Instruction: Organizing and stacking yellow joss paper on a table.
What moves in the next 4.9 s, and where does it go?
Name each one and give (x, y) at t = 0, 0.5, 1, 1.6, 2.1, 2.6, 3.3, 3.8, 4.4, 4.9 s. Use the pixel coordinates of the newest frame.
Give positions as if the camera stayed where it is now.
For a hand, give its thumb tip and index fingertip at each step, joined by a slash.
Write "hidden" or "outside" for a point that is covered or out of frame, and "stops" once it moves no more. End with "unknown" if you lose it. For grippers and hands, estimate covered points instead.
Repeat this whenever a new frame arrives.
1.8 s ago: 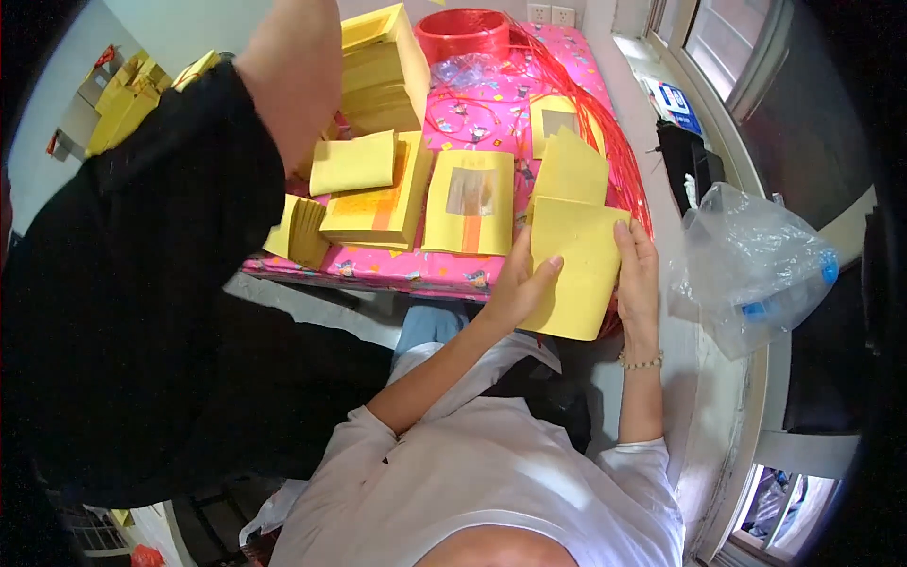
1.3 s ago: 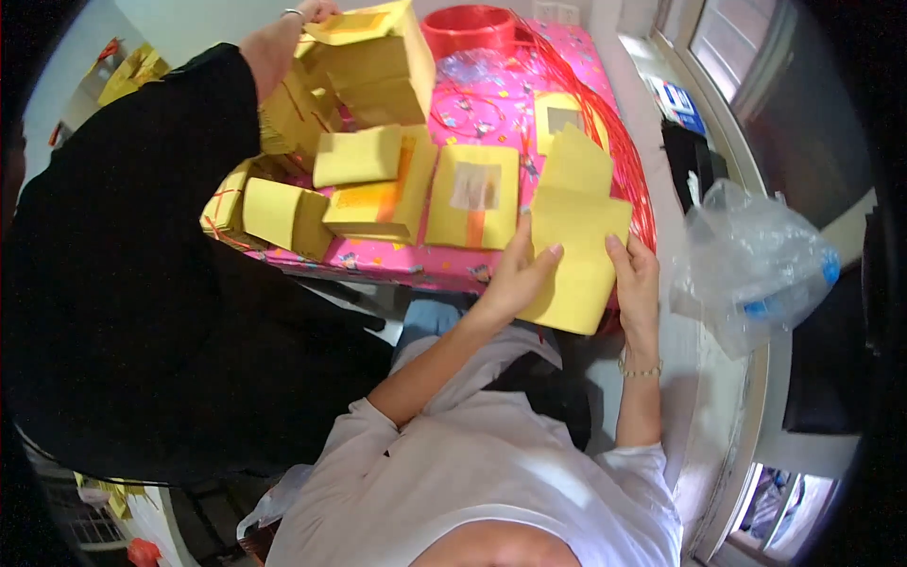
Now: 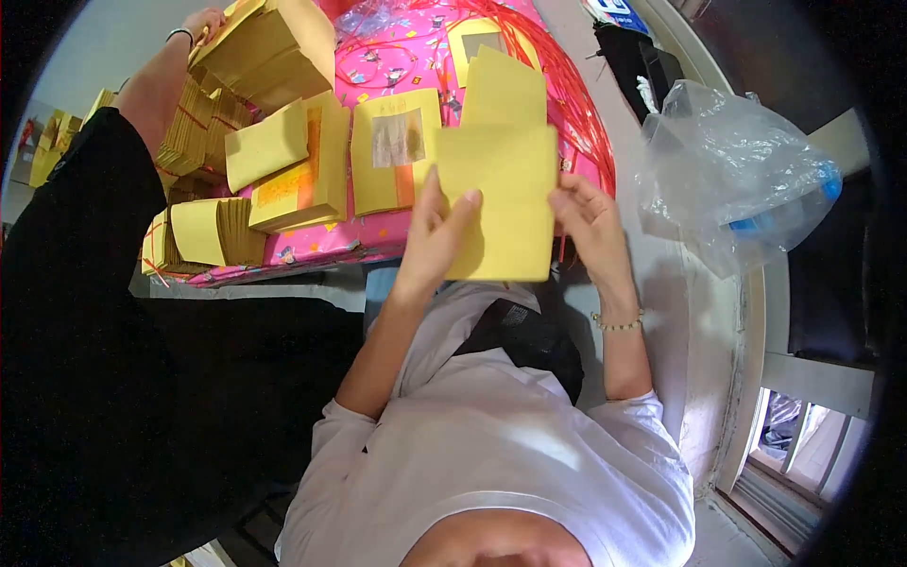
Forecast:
folded yellow joss paper: (496, 201) (531, 175) (511, 108) (508, 122) (513, 128) (526, 129) (517, 124) (512, 120) (512, 131) (511, 122)
left hand: (476, 191)/(465, 155) (513, 154)/(501, 124) (503, 96)/(484, 85) (497, 109)/(491, 102) (500, 119)/(494, 105) (533, 149)/(511, 117) (531, 140)/(507, 104) (524, 137)/(497, 102) (494, 140)/(472, 112) (491, 132)/(472, 117)
right hand: (550, 193)/(542, 186) (572, 152)/(562, 145) (540, 92)/(550, 92) (527, 104)/(549, 100) (509, 82)/(526, 53) (399, 60)/(394, 28) (546, 111)/(546, 97) (548, 105)/(548, 89) (536, 131)/(553, 97) (536, 116)/(551, 85)

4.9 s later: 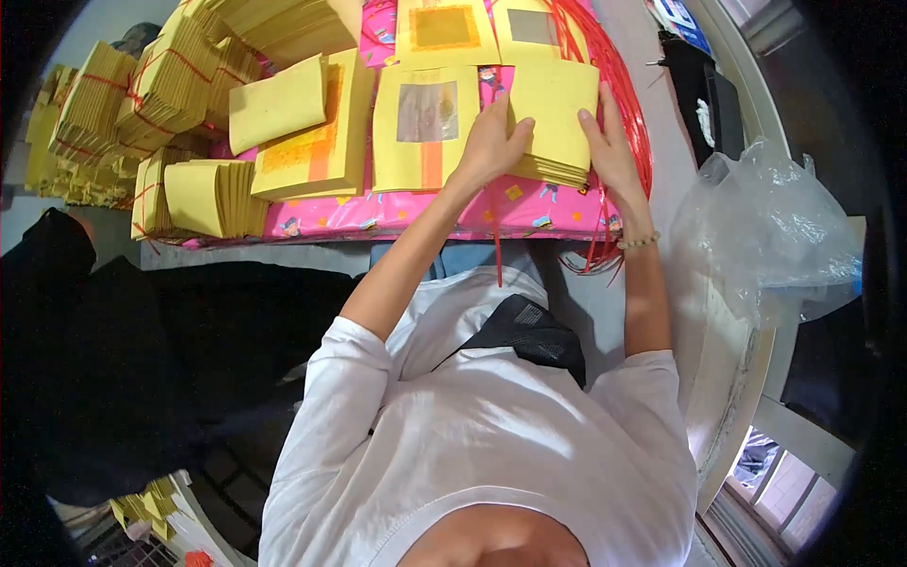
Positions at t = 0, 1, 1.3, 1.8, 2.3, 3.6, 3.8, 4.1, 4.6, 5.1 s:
yellow joss paper with silver foil: (427, 125) (424, 123) (424, 123) (424, 121) (424, 121) (415, 106) (408, 96) (390, 104) (422, 139) (434, 143)
left hand: (530, 120)/(510, 99) (412, 193)/(415, 167) (413, 186)/(416, 169) (411, 180)/(415, 170) (411, 178)/(414, 169) (403, 166)/(417, 138) (382, 149)/(393, 119) (348, 170)/(351, 139) (388, 181)/(382, 158) (409, 152)/(417, 127)
right hand: (581, 111)/(599, 82) (465, 180)/(456, 161) (466, 177)/(463, 166) (468, 167)/(469, 166) (460, 170)/(468, 165) (442, 150)/(430, 129) (450, 160)/(445, 142) (430, 140)/(460, 96) (423, 173)/(424, 129) (442, 141)/(441, 126)

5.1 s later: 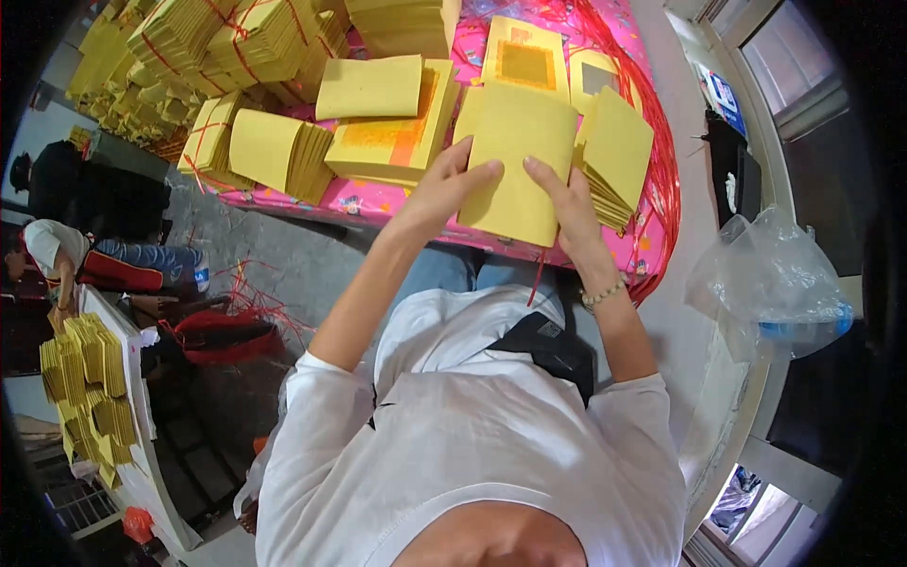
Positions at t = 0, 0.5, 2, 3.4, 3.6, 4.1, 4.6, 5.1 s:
yellow joss paper with silver foil: (519, 162) (511, 154) (501, 147) (504, 138) (510, 145) (498, 162) (497, 158) (507, 154)
left hand: (501, 162)/(506, 144) (496, 149)/(499, 137) (475, 153)/(474, 135) (484, 132)/(480, 111) (488, 143)/(486, 119) (476, 148)/(470, 118) (477, 141)/(473, 110) (488, 134)/(483, 104)
right hand: (529, 161)/(524, 150) (523, 146)/(515, 137) (501, 166)/(508, 140) (521, 133)/(522, 114) (532, 131)/(527, 117) (545, 123)/(533, 115) (539, 136)/(532, 152) (535, 177)/(532, 189)

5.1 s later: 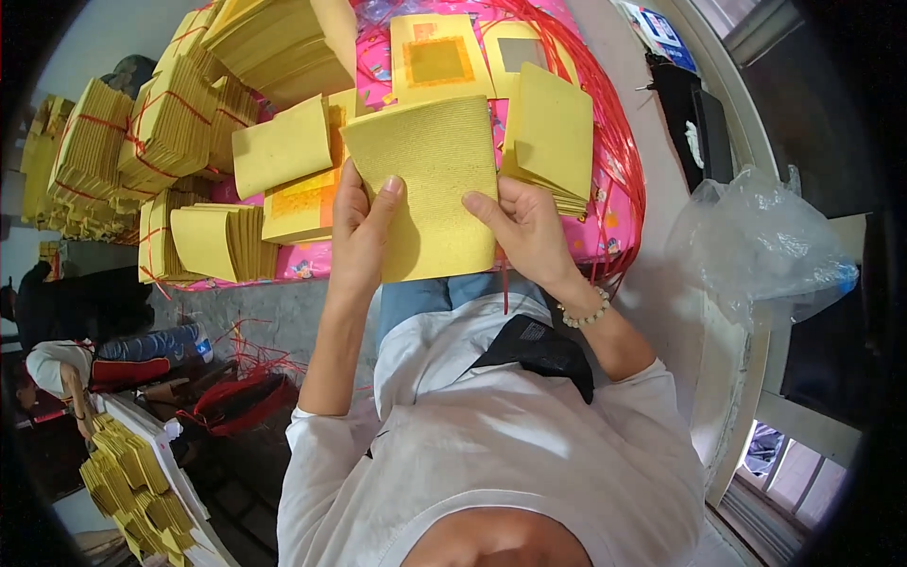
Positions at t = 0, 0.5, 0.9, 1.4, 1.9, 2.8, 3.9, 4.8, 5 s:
yellow joss paper with silver foil: (428, 187) (436, 175) (543, 104) (545, 142) (551, 141) (546, 150) (555, 142) (548, 129) (548, 129)
left hand: (398, 177)/(387, 140) (406, 168)/(392, 132) (529, 80)/(507, 66) (534, 131)/(520, 115) (540, 126)/(519, 112) (531, 134)/(507, 117) (537, 124)/(517, 117) (160, 338)/(146, 335) (101, 390)/(111, 401)
right hand: (466, 201)/(469, 211) (481, 226)/(477, 226) (588, 128)/(585, 118) (576, 157)/(586, 149) (582, 156)/(593, 146) (577, 159)/(576, 129) (592, 138)/(605, 111) (376, 250)/(364, 246) (356, 256)/(346, 252)

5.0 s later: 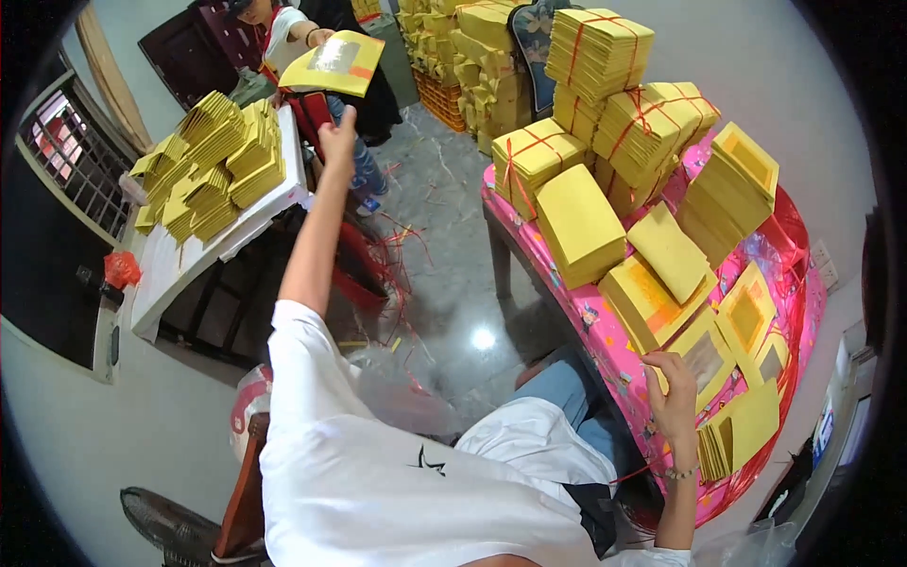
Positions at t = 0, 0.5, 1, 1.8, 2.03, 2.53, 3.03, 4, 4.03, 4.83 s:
yellow joss paper with silver foil: (333, 62) (342, 83) (394, 108) (764, 347) (816, 325) (780, 381) stops
small bunch of folded yellow papers: (669, 252) (669, 252) (669, 252) (669, 252) (669, 252) (669, 252) (664, 259) (681, 250) (685, 248) (695, 282)
left hand: (356, 109)/(338, 122) (337, 79)/(332, 86) (379, 105)/(383, 104) (761, 347)/(755, 325) (761, 320)/(753, 309) (670, 261)/(679, 236) (654, 243)/(656, 203) (678, 241)/(672, 223) (682, 242)/(677, 224) (692, 280)/(697, 238)
right hand: (655, 368)/(653, 359) (663, 348)/(665, 341) (660, 355)/(661, 347) (776, 365)/(779, 347) (829, 348)/(829, 343) (794, 390)/(792, 388) (796, 375)/(807, 371) (672, 309)/(688, 286) (677, 308)/(696, 286) (711, 297)/(724, 279)

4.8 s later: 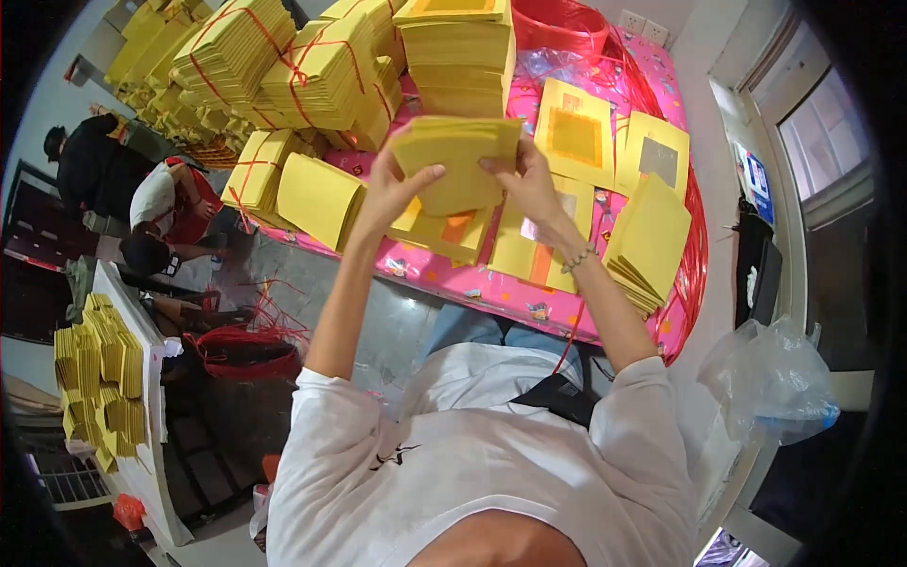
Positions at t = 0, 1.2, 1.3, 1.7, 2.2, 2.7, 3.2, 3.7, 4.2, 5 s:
small bunch of folded yellow papers: (456, 163) (592, 170) (597, 180) (564, 198) (426, 205) (446, 35) (479, 3) hidden hidden hidden
left hand: (445, 168)/(425, 123) (562, 162)/(552, 127) (569, 170)/(567, 138) (531, 183)/(529, 153) (397, 204)/(392, 179) (360, 125)/(373, 116) (425, 110)/(427, 99) (553, 170)/(555, 160) (533, 266)/(542, 245) (521, 269)/(526, 259)
right hand: (487, 161)/(492, 131) (615, 174)/(619, 135) (622, 189)/(621, 153) (597, 205)/(581, 181) (455, 201)/(445, 180) (477, 47)/(481, 37) outside/(522, 5) (406, 292)/(388, 260) (569, 287)/(566, 266) (563, 287)/(564, 278)

